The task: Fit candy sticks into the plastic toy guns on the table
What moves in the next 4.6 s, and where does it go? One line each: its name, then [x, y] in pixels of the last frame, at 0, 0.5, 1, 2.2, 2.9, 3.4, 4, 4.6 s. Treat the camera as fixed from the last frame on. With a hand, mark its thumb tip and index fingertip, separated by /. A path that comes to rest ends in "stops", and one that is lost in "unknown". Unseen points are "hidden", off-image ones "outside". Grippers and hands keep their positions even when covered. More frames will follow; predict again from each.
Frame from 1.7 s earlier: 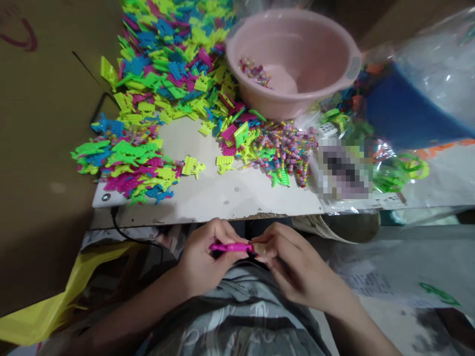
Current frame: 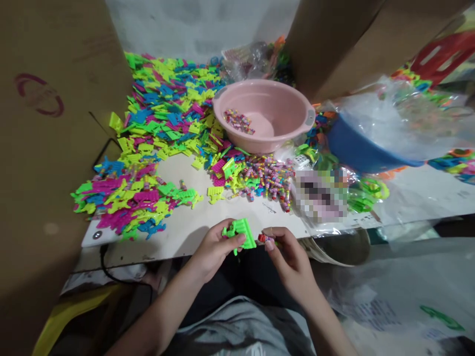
green plastic toy gun: [241, 234] [227, 244] [225, 258] [119, 175] hidden hidden hidden hidden
wrapped candy stick: [266, 240] [257, 250] [254, 252] hidden hidden hidden hidden hidden
yellow plastic toy gun: [215, 195] [215, 195] [215, 195] [215, 195] [230, 219] [223, 245] [227, 269] [174, 210]
wrapped candy stick: hidden hidden hidden hidden [259, 235] [251, 244] [250, 263] [188, 205]
left hand: [250, 235]/[244, 230] [242, 247]/[237, 239] [241, 255]/[242, 260] [161, 187]/[160, 175] [234, 215]/[226, 202] [234, 243]/[235, 242] [237, 264]/[242, 264] [178, 210]/[185, 205]
right hand: [266, 242]/[263, 237] [260, 257]/[261, 255] [262, 261]/[254, 261] [247, 208]/[245, 201] [258, 240]/[256, 235] [258, 256]/[253, 253] [264, 273]/[245, 272] [262, 223]/[259, 211]

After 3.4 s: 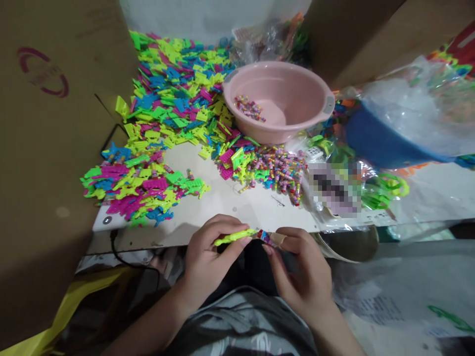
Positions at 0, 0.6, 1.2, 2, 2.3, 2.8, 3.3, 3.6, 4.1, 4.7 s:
yellow plastic toy gun: [235, 236] [239, 260] [182, 199] hidden hidden hidden hidden hidden hidden hidden
wrapped candy stick: [264, 236] [262, 255] [197, 194] hidden hidden hidden hidden hidden hidden hidden
yellow plastic toy gun: hidden hidden hidden [236, 155] [236, 161] [233, 198] [237, 227] [226, 227] [225, 237] [230, 239]
wrapped candy stick: hidden hidden hidden hidden [262, 212] [257, 217] [259, 227] [249, 265] [273, 222] [254, 241]
green plastic toy gun: hidden hidden hidden hidden hidden [226, 234] [226, 234] [245, 265] [251, 191] [251, 191]
left hand: [245, 234]/[248, 234] [249, 256]/[256, 256] [187, 199]/[194, 194] [234, 165]/[233, 156] [232, 167]/[226, 165] [234, 202]/[228, 198] [241, 222]/[238, 219] [233, 222]/[230, 218] [234, 236]/[231, 229] [238, 238]/[239, 229]
right hand: [271, 248]/[267, 246] [277, 266]/[258, 264] [272, 215]/[269, 204] [248, 202]/[247, 199] [260, 218]/[257, 206] [258, 220]/[249, 209] [262, 226]/[259, 225] [252, 275]/[241, 257] [266, 227]/[269, 210] [256, 247]/[256, 248]

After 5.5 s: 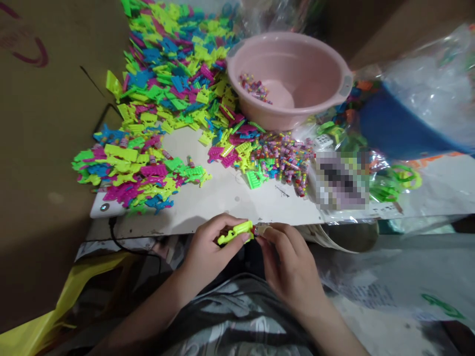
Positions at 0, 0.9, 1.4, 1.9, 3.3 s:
yellow plastic toy gun: [236, 232] [239, 261] [234, 256] [231, 254] [230, 257]
wrapped candy stick: [255, 230] [262, 260] [258, 254] [258, 251] [249, 254]
left hand: [246, 233]/[246, 228] [242, 256]/[248, 265] [241, 257]/[239, 253] [240, 253]/[241, 252] [238, 243]/[234, 244]
right hand: [264, 241]/[255, 239] [275, 267]/[256, 263] [256, 261]/[248, 259] [261, 258]/[259, 262] [247, 259]/[232, 236]

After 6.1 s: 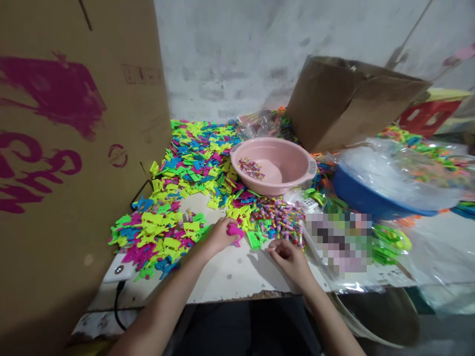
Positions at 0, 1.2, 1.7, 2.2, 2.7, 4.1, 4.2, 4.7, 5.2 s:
green plastic toy gun: [255, 239] [255, 239] [255, 239] [255, 239] [255, 239] [255, 239] [255, 239] [255, 239] [245, 255]
pink plastic toy gun: [235, 232] [225, 285] [222, 290] [222, 299] [228, 293] [177, 229] [177, 222] hidden hidden
wrapped candy stick: [272, 248] [251, 292] [247, 291] [250, 299] [250, 295] hidden hidden hidden hidden
wrapped candy stick: hidden hidden hidden hidden hidden hidden hidden [278, 252] [272, 280]
left hand: [240, 236]/[237, 225] [237, 282]/[229, 282] [235, 290]/[228, 292] [235, 300]/[230, 300] [231, 288]/[227, 290] [186, 233]/[189, 227] [183, 228]/[187, 222] [237, 248]/[241, 237] [244, 267]/[242, 251]
right hand: [269, 247]/[268, 250] [252, 296]/[251, 297] [257, 304]/[252, 304] [258, 313]/[251, 308] [256, 307]/[252, 303] [278, 254]/[274, 245] [279, 252]/[274, 243] [274, 253]/[276, 258] [272, 278]/[269, 281]

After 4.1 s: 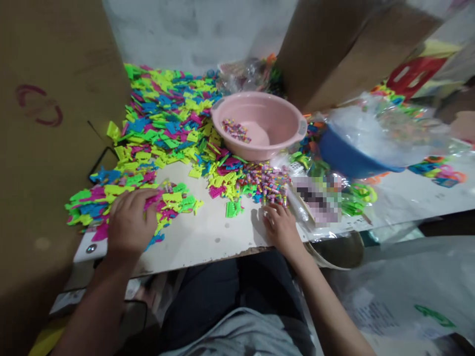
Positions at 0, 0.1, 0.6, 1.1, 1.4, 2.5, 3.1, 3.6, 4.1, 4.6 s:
green plastic toy gun: [234, 209] [234, 209] [234, 209] [229, 221] [232, 221] [230, 247] [231, 264] [230, 269] [227, 286] [217, 263]
wrapped candy stick: hidden hidden [264, 214] [259, 239] [252, 244] [253, 249] [250, 262] [247, 261] [249, 277] [239, 264]
left hand: [164, 204]/[166, 197] [159, 199]/[164, 192] [224, 214]/[227, 204] [231, 230]/[229, 217] [236, 216]/[235, 218] [241, 249]/[236, 247] [238, 264]/[234, 266] [234, 266]/[235, 269] [232, 277]/[241, 280] [221, 261]/[223, 261]
right hand: [264, 216]/[260, 208] [265, 214]/[261, 206] [260, 215]/[263, 219] [259, 238]/[256, 240] [244, 248]/[244, 238] [255, 255]/[253, 257] [255, 268]/[257, 279] [254, 270]/[248, 276] [259, 284]/[245, 283] [239, 268]/[237, 263]

